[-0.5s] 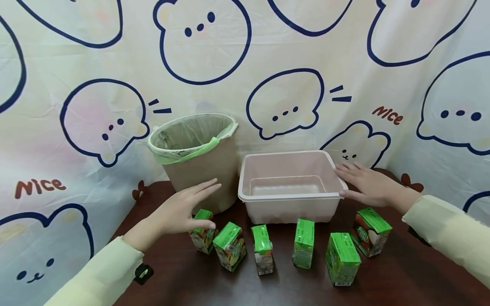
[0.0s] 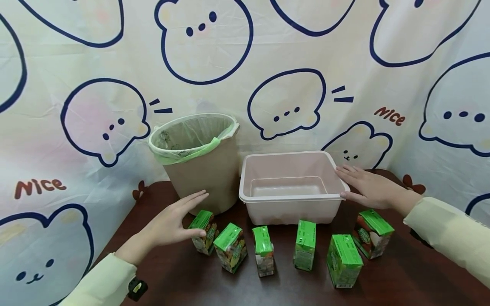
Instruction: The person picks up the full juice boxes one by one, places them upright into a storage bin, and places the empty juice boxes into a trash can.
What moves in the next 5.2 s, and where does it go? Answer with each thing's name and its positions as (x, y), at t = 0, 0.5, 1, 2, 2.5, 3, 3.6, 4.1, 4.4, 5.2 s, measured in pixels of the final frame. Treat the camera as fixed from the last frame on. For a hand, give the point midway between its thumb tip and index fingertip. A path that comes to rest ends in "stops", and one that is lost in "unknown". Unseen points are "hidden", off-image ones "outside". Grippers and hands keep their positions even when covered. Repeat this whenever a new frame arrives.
green-topped juice box: (204, 233) (204, 233) (203, 232) (203, 232) (200, 228) (199, 216) (214, 198) (243, 178) (266, 168) (301, 166)
left hand: (203, 213) (202, 222) (202, 223) (205, 225) (203, 218) (202, 207) (218, 187) (248, 163) (271, 152) (305, 153)

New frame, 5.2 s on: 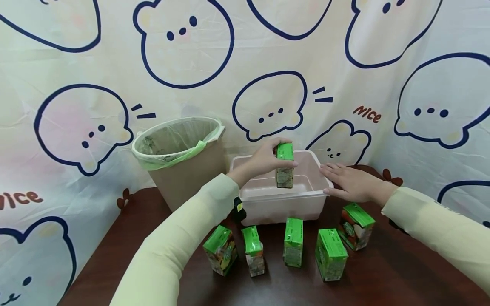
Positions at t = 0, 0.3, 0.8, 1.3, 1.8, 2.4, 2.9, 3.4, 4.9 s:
green-topped juice box: (285, 165) (290, 168) (298, 173) (300, 175) (298, 178) (298, 179) (299, 180) (299, 182) (295, 182)
left hand: (289, 153) (294, 157) (302, 163) (304, 164) (302, 171) (301, 176) (302, 179) (302, 180) (289, 172)

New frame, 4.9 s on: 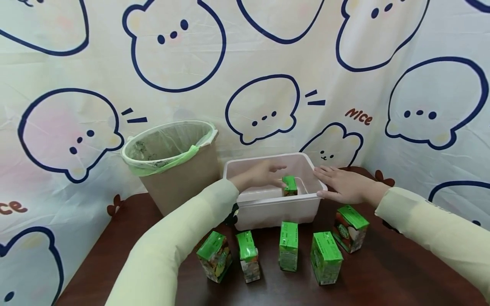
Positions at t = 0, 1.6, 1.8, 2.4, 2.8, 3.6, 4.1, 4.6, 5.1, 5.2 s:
green-topped juice box: (215, 257) (215, 257) (215, 257) (215, 256) (214, 256) (211, 249) (212, 229) (223, 203) (243, 183) (246, 182)
left hand: (283, 175) (211, 231) (211, 239) (215, 250) (216, 251) (212, 242) (210, 219) (222, 190) (243, 168) (246, 166)

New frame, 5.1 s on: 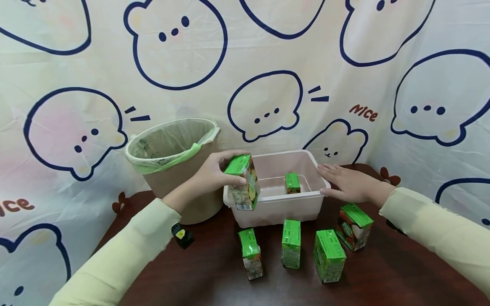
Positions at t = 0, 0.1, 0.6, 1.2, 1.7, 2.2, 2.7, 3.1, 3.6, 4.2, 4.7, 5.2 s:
green-topped juice box: (243, 182) (246, 180) (260, 168) (264, 171) (271, 178) (275, 181) (276, 183) stops
left hand: (244, 166) (248, 164) (262, 153) (270, 157) (276, 166) (279, 174) (280, 177) (280, 182) (281, 184) (280, 184) (278, 177) (268, 172)

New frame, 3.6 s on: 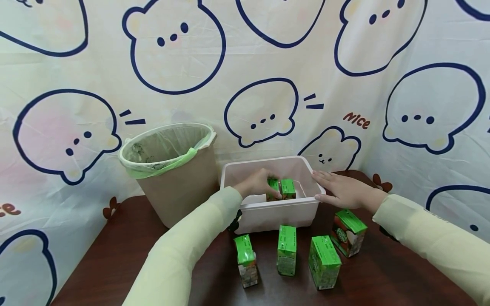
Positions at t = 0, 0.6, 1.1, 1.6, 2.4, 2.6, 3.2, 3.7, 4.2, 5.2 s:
green-topped juice box: (247, 261) (247, 261) (247, 261) (247, 261) (247, 261) (247, 261) (247, 261) (247, 261) (248, 260) (254, 233)
left hand: (277, 189) (276, 189) (274, 182) (265, 177) (247, 207) (247, 221) (248, 245) (249, 250) (250, 250) (253, 217)

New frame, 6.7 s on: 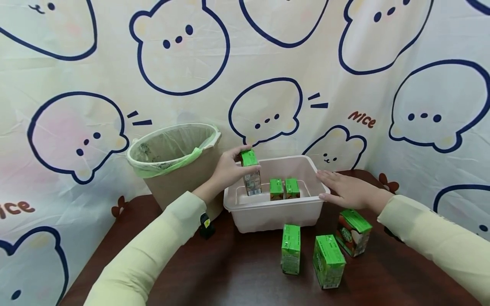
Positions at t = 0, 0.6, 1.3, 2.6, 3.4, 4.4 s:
green-topped juice box: (251, 173) (255, 180) (258, 184) (261, 189) stops
left hand: (251, 156) (255, 164) (261, 173) (263, 184) (265, 188) (265, 189)

